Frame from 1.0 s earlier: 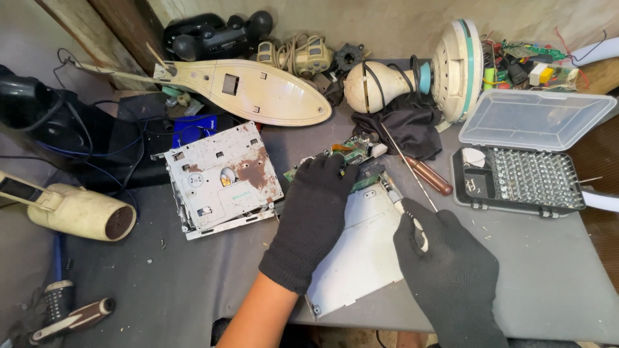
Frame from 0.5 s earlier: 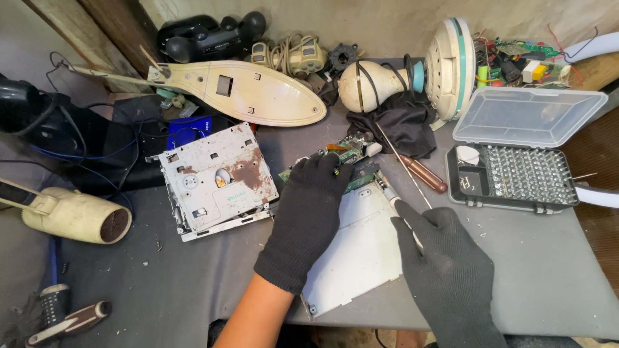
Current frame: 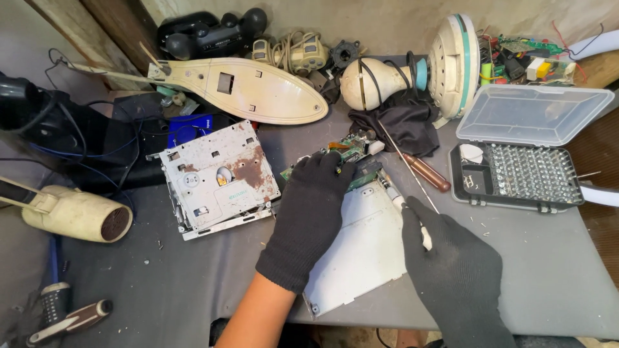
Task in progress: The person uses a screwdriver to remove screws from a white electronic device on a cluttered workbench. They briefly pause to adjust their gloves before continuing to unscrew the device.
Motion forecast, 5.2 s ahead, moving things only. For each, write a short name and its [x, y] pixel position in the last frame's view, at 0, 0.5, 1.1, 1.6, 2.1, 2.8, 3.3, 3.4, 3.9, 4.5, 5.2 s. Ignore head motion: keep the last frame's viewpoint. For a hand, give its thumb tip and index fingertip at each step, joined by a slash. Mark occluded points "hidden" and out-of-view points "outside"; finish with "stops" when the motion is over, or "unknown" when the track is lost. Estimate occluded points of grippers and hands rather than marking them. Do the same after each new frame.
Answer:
white and black precision screwdriver: [406, 212] [403, 213] [401, 208] [405, 211] [405, 212] [403, 220] [384, 257] [388, 250] [398, 237] stops
right hand: [412, 217]/[406, 202] [401, 223]/[396, 207] [402, 219]/[400, 202] [399, 210]/[410, 192] [407, 223]/[408, 197] [416, 241]/[415, 218] [391, 276]/[370, 251] [393, 266]/[372, 244] [399, 252]/[389, 236] [397, 253]/[388, 238] [407, 247]/[386, 230]

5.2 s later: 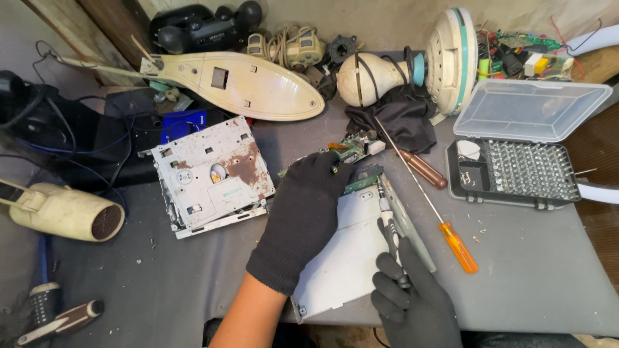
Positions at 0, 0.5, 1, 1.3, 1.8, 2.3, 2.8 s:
right hand: [405, 243]/[384, 226] [402, 247]/[378, 224] [400, 239]/[389, 231] [385, 238]/[385, 226] [384, 240]/[380, 229] [395, 250]/[378, 229] [402, 241]/[383, 225]

